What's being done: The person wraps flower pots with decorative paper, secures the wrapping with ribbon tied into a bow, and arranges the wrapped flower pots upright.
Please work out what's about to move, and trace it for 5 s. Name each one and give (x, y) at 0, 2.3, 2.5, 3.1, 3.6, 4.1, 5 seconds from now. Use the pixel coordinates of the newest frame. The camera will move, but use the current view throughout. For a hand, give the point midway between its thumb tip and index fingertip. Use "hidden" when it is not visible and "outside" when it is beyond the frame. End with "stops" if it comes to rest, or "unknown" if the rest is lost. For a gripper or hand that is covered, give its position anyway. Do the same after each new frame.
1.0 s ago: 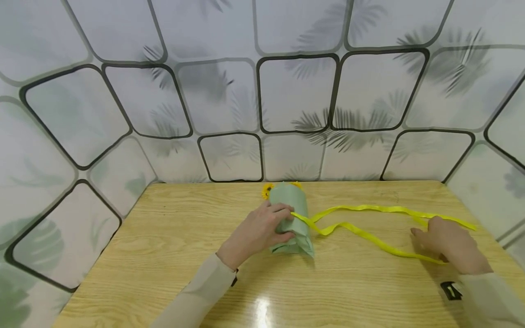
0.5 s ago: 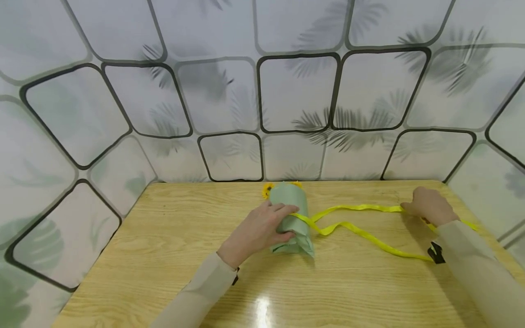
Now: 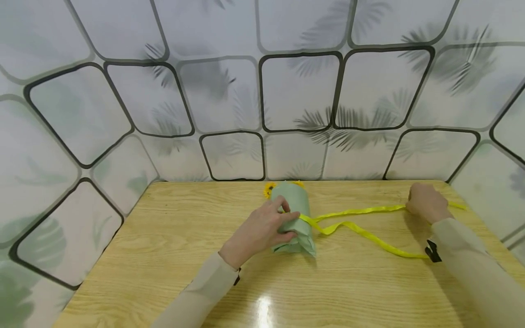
yellow satin ribbon: (342, 223) (342, 224) (343, 224) (338, 209) (318, 226) (308, 222) (297, 211)

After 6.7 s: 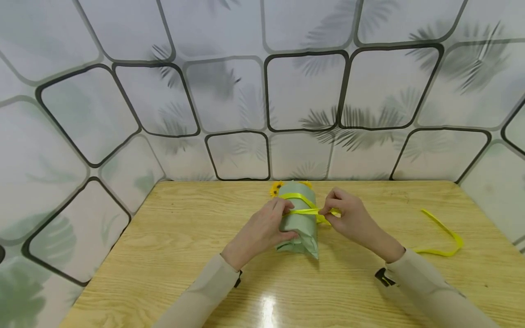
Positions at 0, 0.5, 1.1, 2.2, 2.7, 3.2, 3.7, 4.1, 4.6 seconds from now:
yellow satin ribbon: (312, 212) (312, 214) (313, 208) (299, 213) (300, 212) (298, 212) (294, 212) (290, 213) (288, 207)
left hand: (295, 223) (295, 224) (296, 225) (295, 228) (296, 227) (296, 226) (291, 218) (281, 197) (247, 212)
right hand: (321, 216) (321, 215) (327, 205) (304, 221) (305, 223) (300, 226) stops

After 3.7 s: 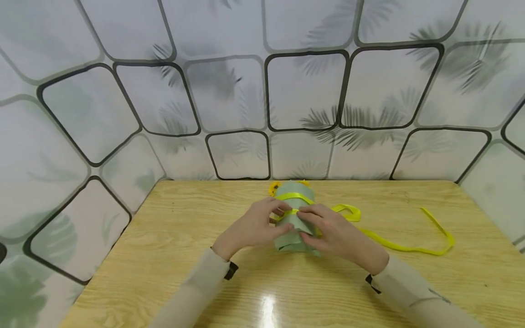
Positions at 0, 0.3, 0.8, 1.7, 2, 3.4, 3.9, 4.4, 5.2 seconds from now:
left hand: (292, 217) (281, 197) (247, 211) (275, 199) (283, 204) (260, 220) (287, 206) (286, 210) (295, 214)

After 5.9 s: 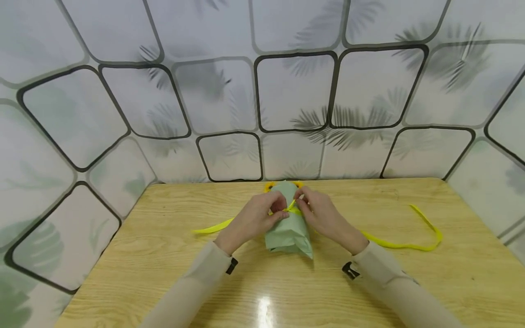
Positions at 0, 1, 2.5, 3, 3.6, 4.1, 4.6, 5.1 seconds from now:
yellow satin ribbon: (291, 208) (291, 210) (294, 208) (294, 211) (293, 212) (294, 211) (301, 213) (302, 213)
right hand: (295, 200) (296, 211) (299, 205) (299, 214) (302, 214) (301, 210) (309, 216) (314, 216)

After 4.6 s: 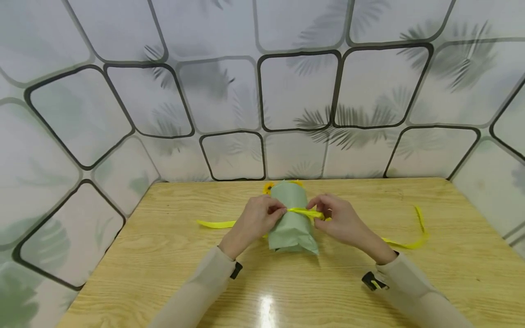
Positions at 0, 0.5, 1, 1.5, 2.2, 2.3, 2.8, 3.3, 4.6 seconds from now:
right hand: (312, 215) (317, 215) (316, 212) (326, 207) (331, 201) (332, 201) (330, 208) (334, 231) (355, 198)

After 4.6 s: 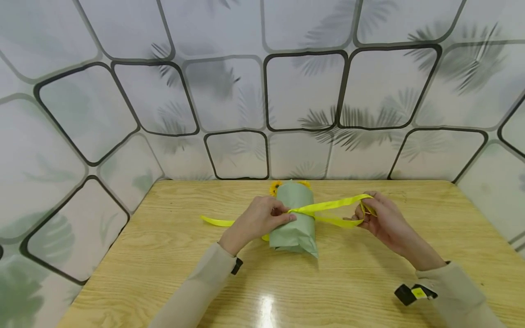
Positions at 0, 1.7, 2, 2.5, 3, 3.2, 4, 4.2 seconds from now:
yellow satin ribbon: (314, 208) (315, 209) (315, 206) (315, 210) (304, 212) (300, 212) stops
left hand: (291, 220) (291, 220) (289, 218) (288, 216) (288, 217) (286, 217) (278, 216) (277, 215)

